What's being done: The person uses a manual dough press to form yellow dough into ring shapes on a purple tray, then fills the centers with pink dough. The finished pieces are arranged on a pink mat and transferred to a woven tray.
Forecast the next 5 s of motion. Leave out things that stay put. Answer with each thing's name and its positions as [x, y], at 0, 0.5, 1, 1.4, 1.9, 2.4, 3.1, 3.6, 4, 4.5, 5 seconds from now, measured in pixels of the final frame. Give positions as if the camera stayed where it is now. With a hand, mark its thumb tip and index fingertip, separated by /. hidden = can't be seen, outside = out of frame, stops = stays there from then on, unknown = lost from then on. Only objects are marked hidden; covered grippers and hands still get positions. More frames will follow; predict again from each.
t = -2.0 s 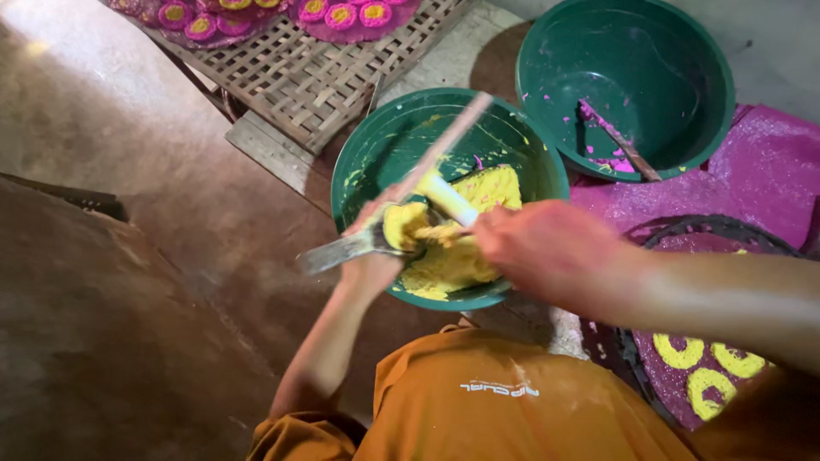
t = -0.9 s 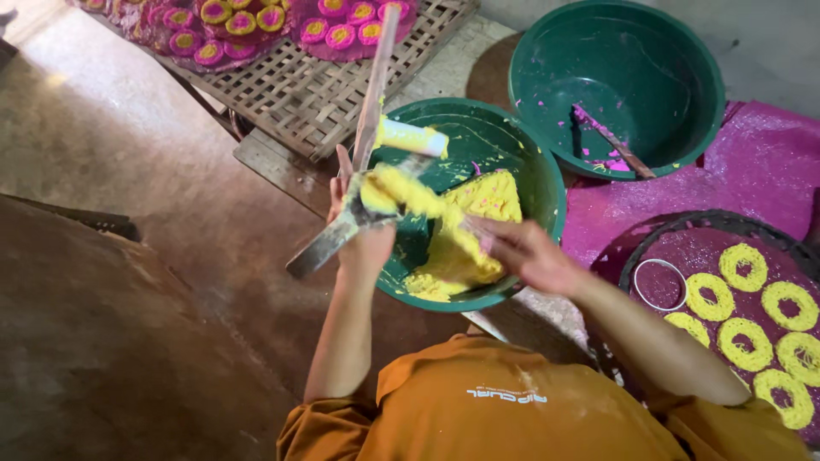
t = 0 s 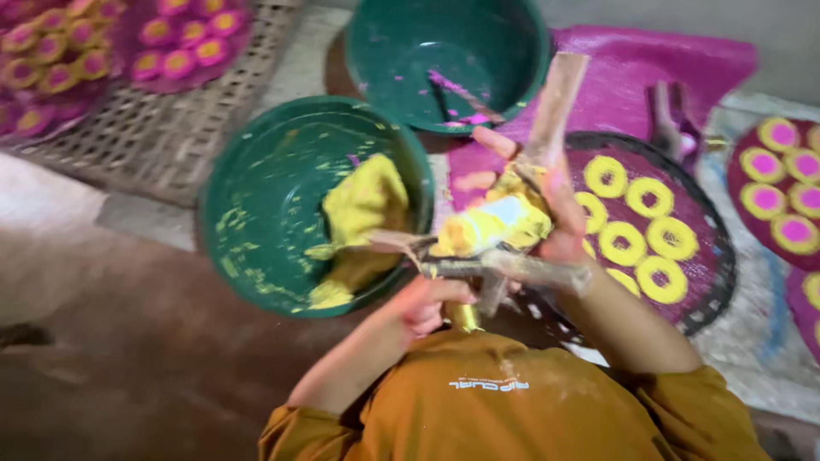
wooden dough press stained yellow: [500, 237] [575, 265] [680, 245] [652, 239] [597, 244] [578, 249] [559, 245] [650, 182] [711, 145] [695, 125] [723, 155]
thin white ring mold: [564, 232] [564, 232] [564, 232] [564, 232] [564, 232] [564, 232] [564, 232] [564, 232] [569, 259] [558, 217] [537, 244]
round black woven tray with purple liner: [621, 237] [621, 237] [621, 237] [626, 251] stops
left hand: [470, 301]/[485, 267] [583, 301]/[597, 266] [547, 194]/[532, 167] [511, 240]/[505, 221] [506, 166]/[531, 172] [490, 182]/[505, 192] [482, 175]/[496, 187] [554, 226]/[548, 198] [568, 295]/[545, 230] [562, 250]/[554, 181] [529, 208]/[531, 177]
right hand: [557, 176]/[546, 92] [622, 290]/[632, 249] [708, 324]/[674, 288] [697, 305]/[655, 289] [654, 260]/[642, 315] [620, 258]/[626, 306] [599, 259]/[603, 292] [703, 216]/[689, 234] [736, 164]/[710, 181] [709, 155]/[686, 165] [749, 204]/[706, 206]

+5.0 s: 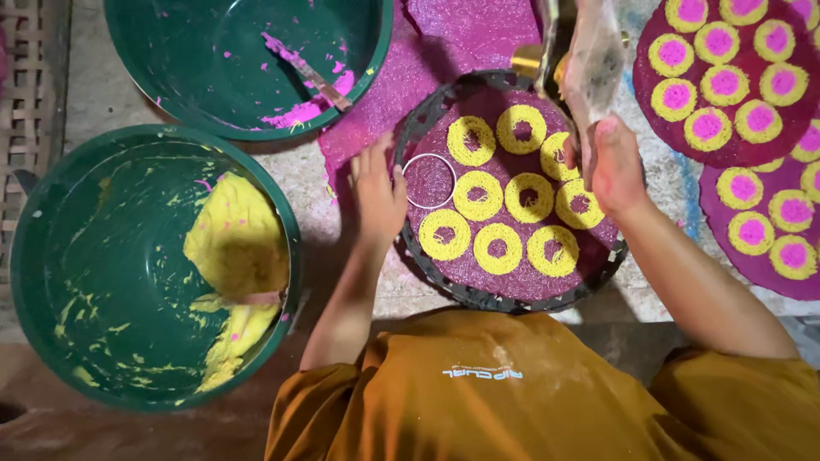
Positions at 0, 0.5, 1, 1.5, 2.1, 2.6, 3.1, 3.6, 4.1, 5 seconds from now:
wooden dough press stained yellow: [577, 64] [486, 158] [404, 186] [413, 188] [439, 177] [496, 24] [467, 16] [462, 27] stops
wooden dough press stained pink: [563, 56] [563, 56] [563, 56] [563, 56] [563, 56] [563, 56] [563, 56] [603, 9] [546, 213] [434, 176]
thin white ring mold: [428, 181] [428, 181] [428, 181] [428, 181] [428, 181] [418, 206] [371, 249] [349, 274] hidden hidden
left hand: [394, 171]/[383, 135] [380, 199]/[358, 171] [283, 146]/[324, 153] [308, 142]/[339, 158] [336, 131]/[363, 149] [419, 244]/[401, 174] [393, 276]/[341, 235] [371, 282]/[328, 256] [441, 275]/[395, 191] [321, 127]/[333, 113]
right hand: [610, 123]/[574, 123] [555, 180]/[534, 211] [462, 175]/[498, 218] [463, 182]/[486, 191] [487, 164]/[514, 184] [510, 32]/[536, 20] [509, 29]/outside [571, 46]/[628, 6] [610, 238]/[536, 155] [484, 177]/[488, 205]

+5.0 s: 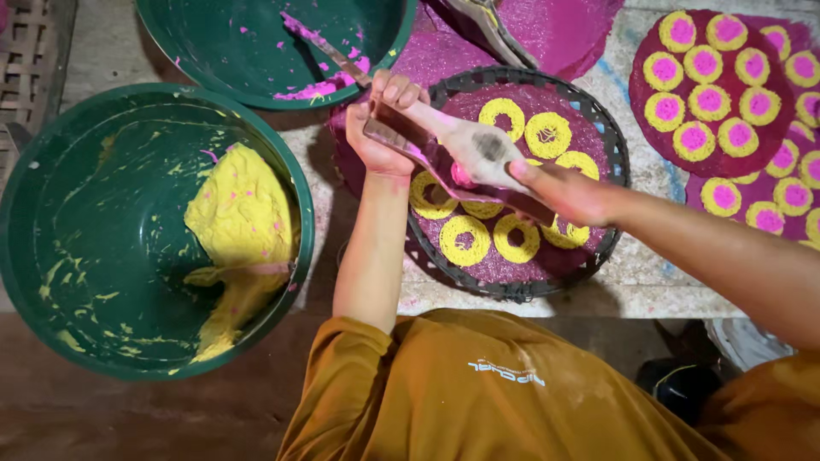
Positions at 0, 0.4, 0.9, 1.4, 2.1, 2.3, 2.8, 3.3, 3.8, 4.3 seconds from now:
wooden dough press stained pink: [474, 160] [469, 157] [510, 205] [510, 205] [528, 158] [538, 154] [541, 104] [509, 110] [571, 201] [576, 211]
left hand: [365, 104]/[378, 90] [360, 103]/[372, 98] [404, 140]/[418, 134] [403, 138]/[423, 144] [432, 86]/[450, 96] [438, 86]/[455, 94] [422, 10]/[457, 28] [406, 33]/[435, 53] [485, 119]/[501, 135] [494, 131]/[511, 151]
right hand: [519, 165]/[514, 196] [507, 169]/[506, 200] [563, 212]/[550, 255] [548, 221]/[548, 246] [575, 163]/[563, 195] [583, 157]/[568, 193] [581, 120]/[565, 158] [543, 123]/[536, 140] [621, 220]/[610, 260] [613, 231]/[610, 255]

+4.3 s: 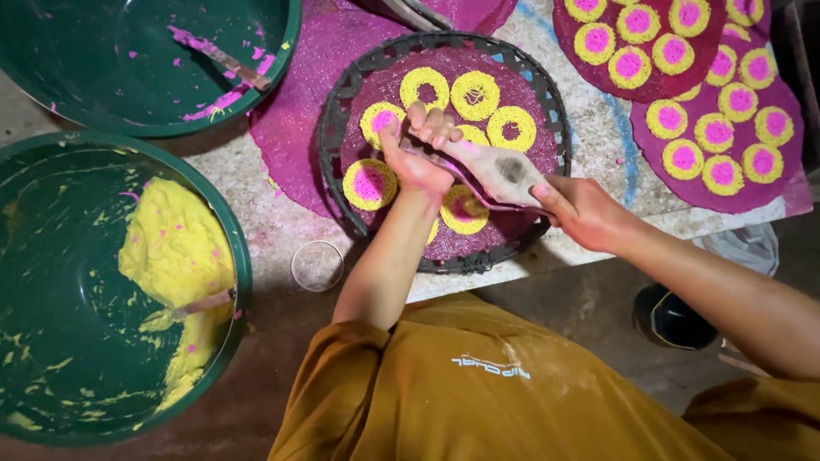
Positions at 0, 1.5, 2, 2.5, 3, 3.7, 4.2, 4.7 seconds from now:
wooden dough press stained pink: [497, 177] [443, 57] [447, 52] [493, 2] [455, 355] [175, 458] [155, 363] [97, 386]
left hand: [391, 116]/[413, 132] outside outside [420, 81]/[405, 37] [463, 373]/[487, 315] [249, 440]/[249, 419] [186, 402]/[191, 387] [143, 414]/[145, 386]
right hand: [534, 189]/[541, 212] [475, 69]/[477, 65] [484, 70]/[490, 88] [523, 49]/[501, 70] [547, 349]/[513, 281] [338, 340]/[317, 305] [116, 421]/outside [98, 424]/outside

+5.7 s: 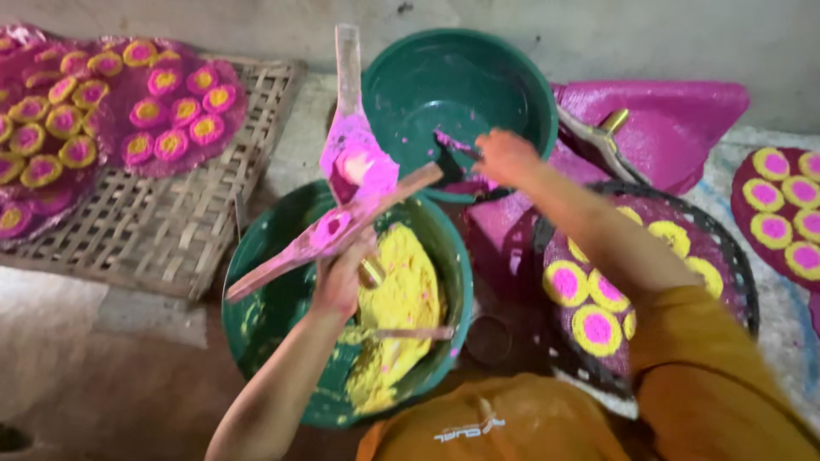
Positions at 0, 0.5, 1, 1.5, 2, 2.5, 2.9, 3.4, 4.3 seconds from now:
wooden dough press stained pink: [346, 205] [349, 134] [362, 131] [358, 123] [382, 210] [357, 274] [363, 289] [362, 293] [338, 299]
wooden spatula with pink dough: [461, 149] [501, 170] [481, 191] [442, 189] [464, 194] [427, 274] [457, 281] [471, 276] [474, 258]
left hand: [369, 242]/[367, 225] [369, 154]/[369, 153] [384, 145]/[376, 138] [384, 140]/[376, 135] [409, 216]/[391, 176] [379, 277]/[378, 259] [373, 287]/[372, 257] [388, 305]/[368, 263] [363, 290]/[350, 264]
right hand: [477, 171]/[481, 150] [549, 172]/[535, 172] [512, 195]/[503, 195] [484, 202]/[463, 196] [514, 189]/[488, 176] [491, 272]/[464, 263] [437, 315]/[426, 291] [429, 313]/[406, 297] [476, 284]/[433, 271]

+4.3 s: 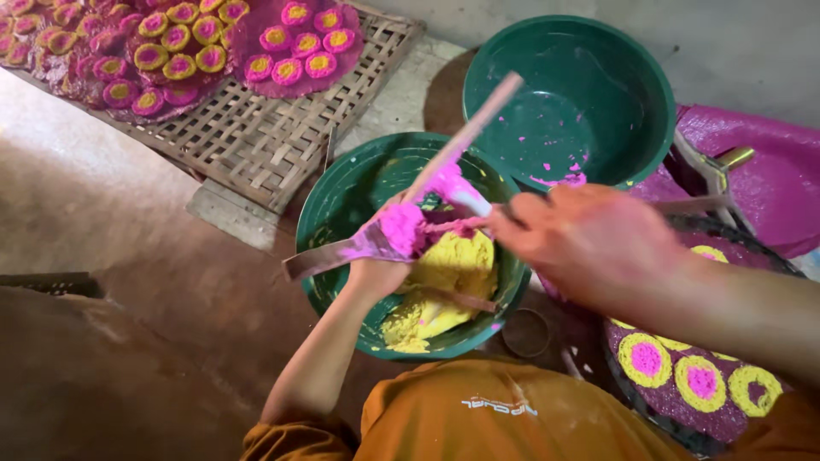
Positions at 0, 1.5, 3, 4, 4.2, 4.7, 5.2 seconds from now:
wooden dough press stained pink: [397, 230] [253, 209] [598, 383] outside outside [798, 402] [741, 358]
wooden spatula with pink dough: [551, 215] [441, 224] [573, 194] stops
round black woven tray with purple liner: [711, 339] [711, 339] [711, 339] [644, 324] [640, 310] [682, 308] [682, 308]
left hand: [422, 230]/[419, 202] [290, 225]/[261, 205] [595, 402]/[602, 374] [548, 343]/[540, 303] [547, 272]/[560, 246] [709, 303]/[766, 270] [643, 257]/[664, 255]
right hand: [544, 241]/[505, 217] [451, 232]/[427, 219] [691, 438]/[714, 419] outside outside outside [803, 392]/[761, 435]

